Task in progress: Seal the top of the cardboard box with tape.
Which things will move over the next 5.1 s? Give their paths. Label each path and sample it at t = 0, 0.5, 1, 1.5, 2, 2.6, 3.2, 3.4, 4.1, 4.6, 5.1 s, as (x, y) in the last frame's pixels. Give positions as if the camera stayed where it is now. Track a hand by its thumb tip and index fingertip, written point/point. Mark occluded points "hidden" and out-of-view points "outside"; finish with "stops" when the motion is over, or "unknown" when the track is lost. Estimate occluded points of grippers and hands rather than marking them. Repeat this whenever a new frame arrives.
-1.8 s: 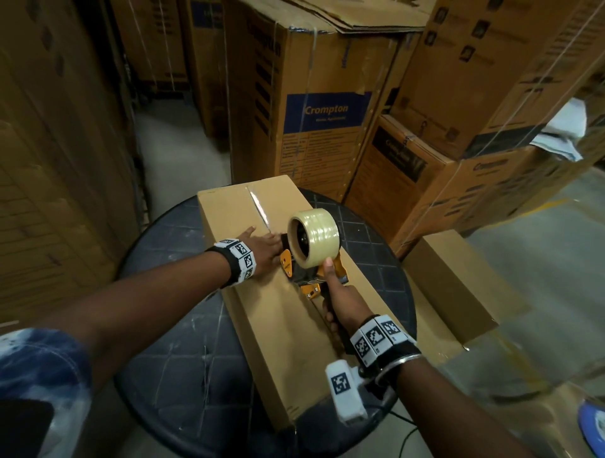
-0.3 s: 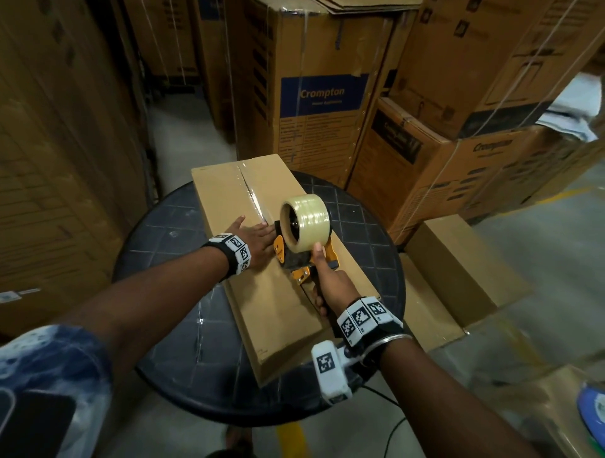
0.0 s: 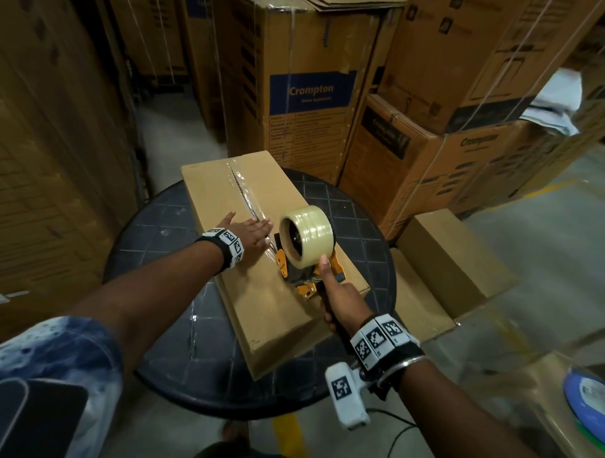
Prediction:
orange tape dispenser with clear tape roll: (307, 255) (310, 256) (300, 235) (324, 254) (323, 255) (347, 285) (338, 273) (326, 256) (319, 251) (327, 271) (329, 280)
long plain cardboard box: (265, 255) (263, 255) (255, 239) (258, 240) (257, 243) (260, 242) (257, 235) (252, 224) (245, 210) (245, 208) (251, 211)
left hand: (269, 240)/(271, 222) (279, 260)/(284, 242) (276, 243)/(280, 228) (279, 243)/(280, 223) (292, 261)/(290, 240) (298, 263)/(295, 238) (294, 290)/(306, 258) (286, 272)/(297, 246) (284, 259)/(295, 236) (286, 259)/(297, 234) (297, 249)/(308, 234)
right hand: (320, 255)/(319, 304) (326, 257)/(314, 302) (313, 236)/(310, 278) (339, 258)/(337, 307) (335, 258)/(329, 304) (365, 293)/(358, 342) (354, 280)/(345, 323) (340, 259)/(330, 303) (335, 257)/(326, 298) (345, 278)/(339, 316) (348, 288)/(339, 324)

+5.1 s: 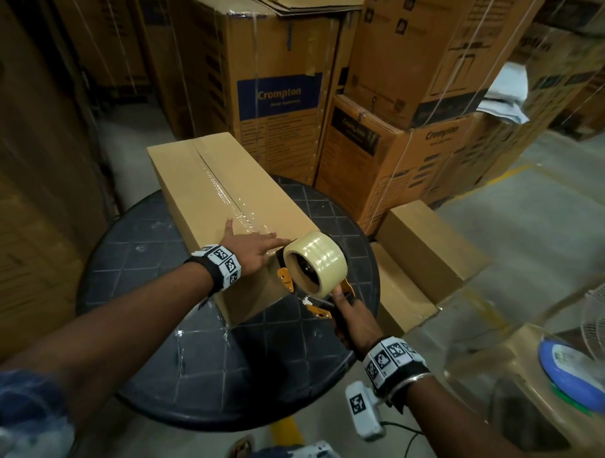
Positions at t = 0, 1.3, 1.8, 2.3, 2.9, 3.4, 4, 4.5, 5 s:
orange tape dispenser with clear tape roll: (314, 279) (311, 276) (326, 282) (336, 273) (343, 263) (339, 249) (321, 250) (282, 228) (222, 231)
long plain cardboard box: (230, 217) (231, 215) (232, 214) (234, 214) (233, 215) (241, 223) (243, 229) (239, 231) (244, 231)
left hand: (279, 252)/(289, 236) (287, 262)/(295, 235) (287, 261)/(287, 263) (286, 257)/(296, 227) (280, 258)/(269, 228) (282, 264)/(270, 237) (248, 269)/(193, 295) (229, 270)/(196, 282) (196, 265)/(166, 263)
right hand: (332, 284)/(328, 320) (330, 280)/(324, 315) (344, 287)/(336, 318) (358, 276)/(334, 311) (366, 266)/(340, 304) (364, 250)/(340, 296) (346, 250)/(324, 296) (303, 216)/(302, 272) (240, 219)/(254, 270)

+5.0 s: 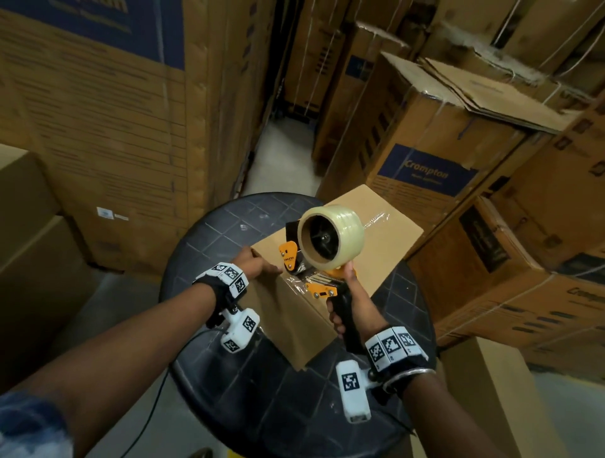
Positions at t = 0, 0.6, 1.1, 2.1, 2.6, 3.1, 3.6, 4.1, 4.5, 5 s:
orange tape dispenser with clear tape roll: (326, 259) (324, 235) (323, 241) (308, 251) (298, 248) (295, 248) (293, 246) (306, 260) (314, 269) (311, 266)
left hand: (282, 270)/(260, 253) (271, 238)/(278, 246) (265, 240)/(277, 252) (254, 235)/(250, 242) (249, 232)/(250, 240) (246, 239)/(241, 244) (245, 243)/(252, 245) (261, 240)/(252, 251) (258, 249)/(254, 248) (256, 253)/(267, 232)
right hand: (348, 259)/(328, 308) (349, 235)/(329, 287) (346, 241)/(327, 294) (330, 247)/(322, 300) (316, 244)/(311, 294) (311, 242)/(309, 293) (311, 241)/(309, 292) (324, 256)/(328, 307) (331, 264)/(332, 317) (327, 261)/(332, 313)

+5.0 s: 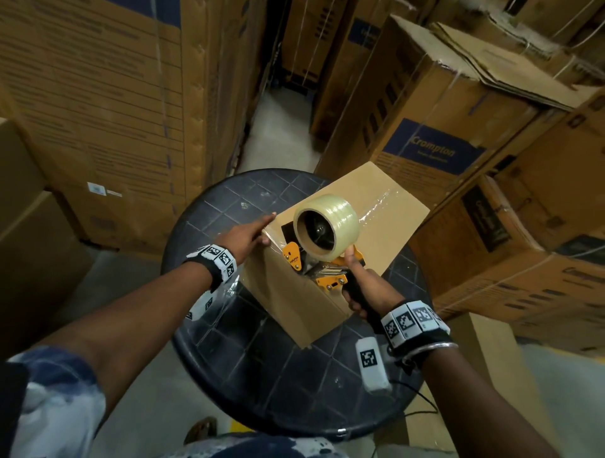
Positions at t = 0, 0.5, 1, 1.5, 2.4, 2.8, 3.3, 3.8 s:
orange tape dispenser with clear tape roll: (325, 249) (344, 270) (346, 268) (346, 271) (364, 290) (372, 293) (390, 316) (391, 320)
long plain cardboard box: (328, 245) (331, 247) (335, 246) (334, 245) (338, 242) (340, 242) (346, 245) (346, 246)
left hand: (263, 234)/(274, 212) (268, 230)/(280, 211) (304, 270)/(312, 245) (305, 269)/(311, 230) (316, 281)/(324, 248) (314, 278)/(323, 246) (324, 291)/(327, 253) (328, 297)/(332, 260)
right hand: (344, 244)/(345, 297) (364, 270)/(357, 316) (366, 267)/(353, 313) (368, 271)/(363, 317) (387, 290)/(384, 341) (395, 298)/(390, 347) (416, 323)/(410, 366) (420, 329)/(406, 365)

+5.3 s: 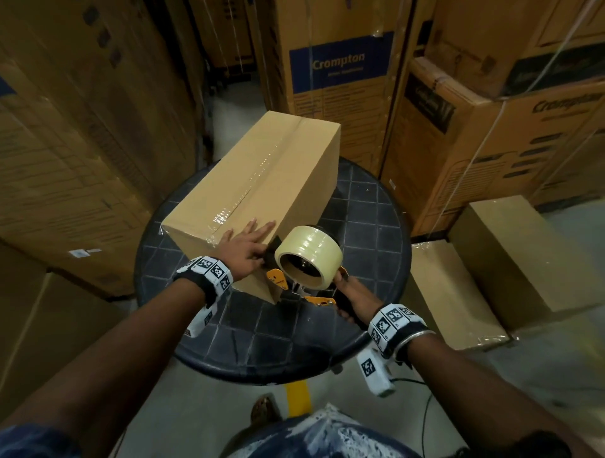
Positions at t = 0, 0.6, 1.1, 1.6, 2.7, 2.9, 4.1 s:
orange tape dispenser with clear tape roll: (307, 270) (309, 269) (308, 270) (297, 273) (322, 250) (325, 250) (307, 230)
long plain cardboard box: (263, 198) (269, 197) (269, 198) (267, 197) (264, 196) (265, 197) (235, 199)
left hand: (266, 263)/(273, 259) (269, 267)/(268, 270) (265, 263)/(276, 267) (262, 265)/(273, 269) (273, 266)/(272, 218) (270, 273)/(274, 219) (261, 265)/(262, 229)
right hand: (328, 269)/(326, 290) (333, 266)/(328, 292) (334, 268)/(336, 296) (321, 276)/(331, 300) (344, 252)/(342, 288) (347, 253)/(344, 292) (327, 233)/(314, 276)

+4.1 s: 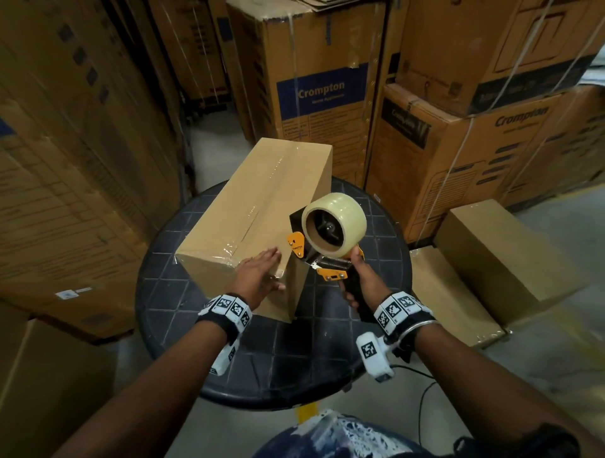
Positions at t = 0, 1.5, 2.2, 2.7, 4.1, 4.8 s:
orange tape dispenser with clear tape roll: (331, 244) (237, 243) (218, 243) (257, 212) (380, 164) (384, 166)
long plain cardboard box: (263, 220) (271, 262) (273, 270) stops
left hand: (282, 283)/(279, 248) (171, 344)/(201, 312) (169, 273)/(181, 274) (218, 211)/(227, 221) (339, 178)/(338, 179) (344, 169)/(327, 176)
right hand: (354, 244)/(340, 288) (255, 239)/(255, 287) (241, 235)/(234, 289) (281, 211)/(266, 261) (402, 159)/(383, 208) (402, 161)/(386, 211)

